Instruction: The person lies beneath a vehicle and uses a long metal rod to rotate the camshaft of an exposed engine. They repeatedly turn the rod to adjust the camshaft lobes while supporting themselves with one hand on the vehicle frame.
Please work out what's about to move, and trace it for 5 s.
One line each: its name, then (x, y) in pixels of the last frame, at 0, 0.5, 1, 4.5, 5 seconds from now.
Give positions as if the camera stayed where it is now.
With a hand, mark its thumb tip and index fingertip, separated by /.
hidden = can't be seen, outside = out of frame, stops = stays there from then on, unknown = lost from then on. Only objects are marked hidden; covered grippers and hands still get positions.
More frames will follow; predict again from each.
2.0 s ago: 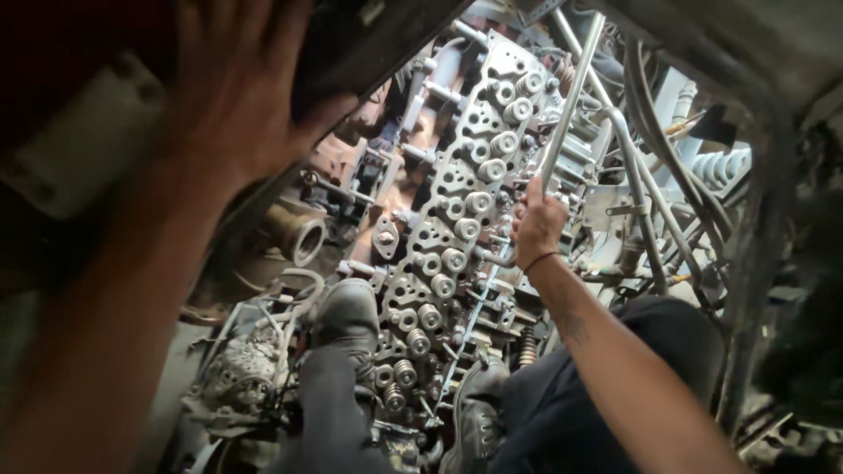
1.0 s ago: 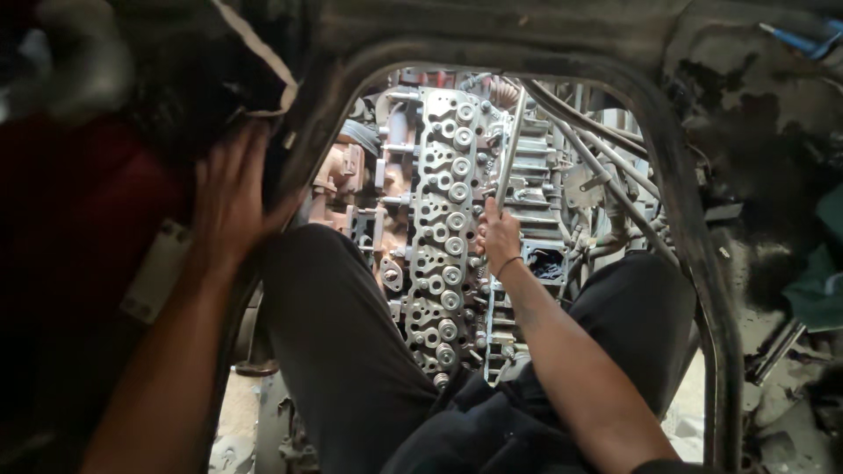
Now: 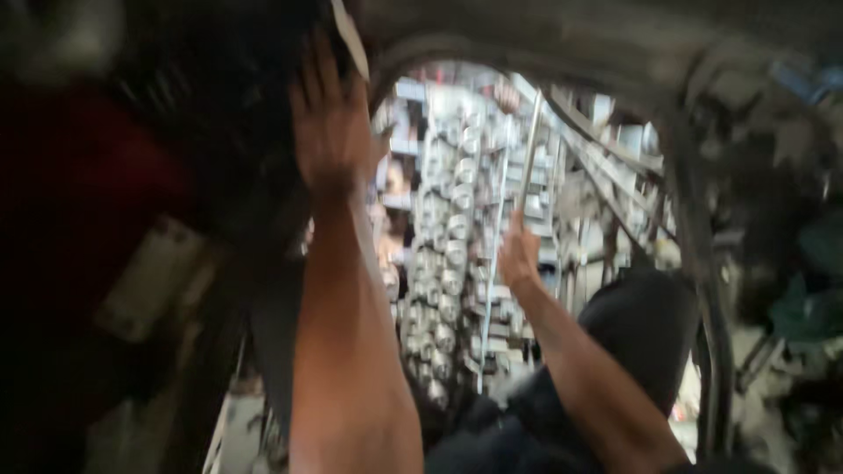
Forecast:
long L-shaped metal rod wrench: (526, 182) (471, 167) (433, 196) (512, 180) (550, 188)
right hand: (521, 205)/(517, 238) (483, 206)/(485, 239) (450, 225)/(461, 248) (492, 214)/(495, 232) (518, 208)/(516, 225)

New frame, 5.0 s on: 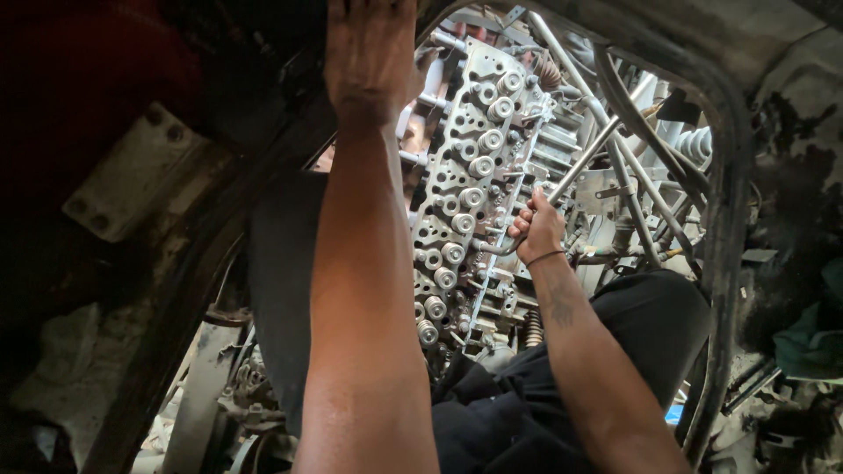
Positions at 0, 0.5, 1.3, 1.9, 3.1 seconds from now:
long L-shaped metal rod wrench: (577, 167) (554, 156) (550, 145) (476, 142) (467, 145)
right hand: (539, 182)/(532, 200) (541, 176)/(526, 200) (538, 174)/(524, 205) (486, 182)/(484, 212) (474, 192)/(483, 211)

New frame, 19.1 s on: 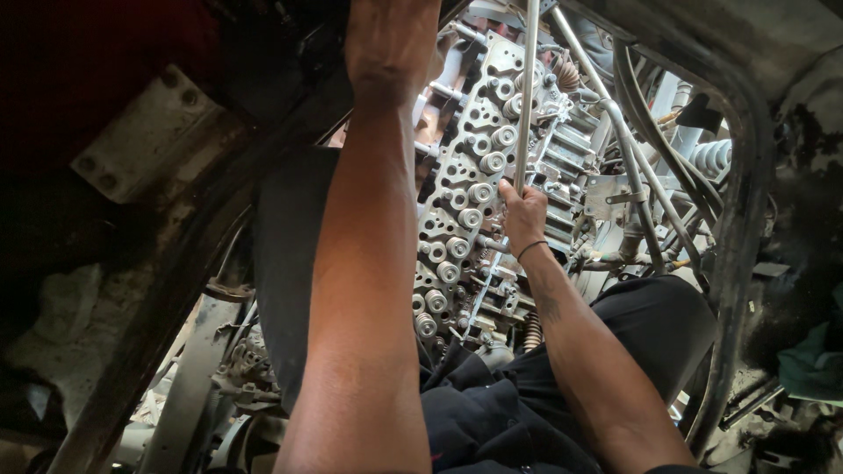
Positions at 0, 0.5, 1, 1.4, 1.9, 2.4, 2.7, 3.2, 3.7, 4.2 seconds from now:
long L-shaped metal rod wrench: (524, 132) (519, 125) (539, 121) (507, 113) (469, 95) (462, 105) (462, 102) (466, 98) (523, 122) (541, 118)
right hand: (504, 180)/(505, 201) (508, 177)/(503, 200) (530, 161)/(530, 192) (501, 137)/(498, 172) (464, 94)/(466, 134) (446, 110)/(454, 147) (450, 117)/(453, 146) (456, 108)/(455, 135) (503, 129)/(490, 146) (512, 133)/(500, 152)

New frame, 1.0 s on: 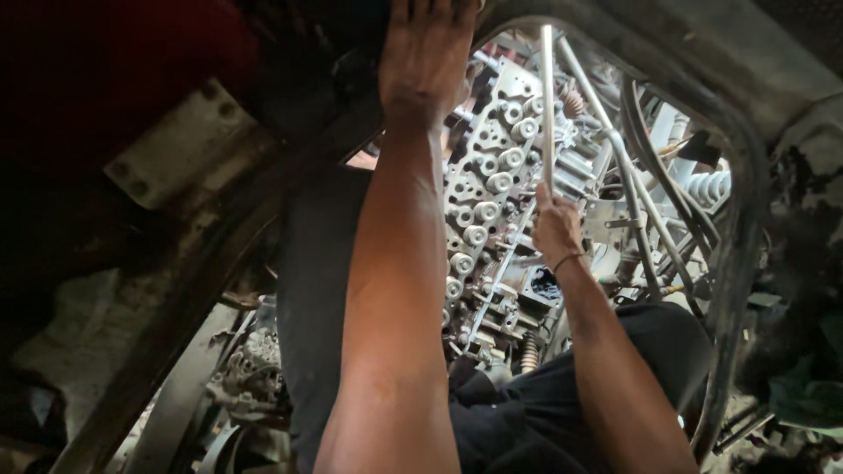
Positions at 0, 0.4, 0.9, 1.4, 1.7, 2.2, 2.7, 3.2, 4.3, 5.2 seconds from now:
long L-shaped metal rod wrench: (548, 147) (518, 138) (483, 119) (475, 128) (475, 125) (480, 121) (533, 148) (550, 144) (482, 122) (462, 132)
right hand: (538, 185)/(537, 214) (511, 160)/(507, 194) (478, 118)/(477, 155) (460, 131)/(465, 167) (463, 139)/(464, 166) (471, 131)/(467, 156) (513, 152)/(500, 168) (522, 157)/(509, 174) (471, 130)/(471, 160) (455, 144)/(456, 164)

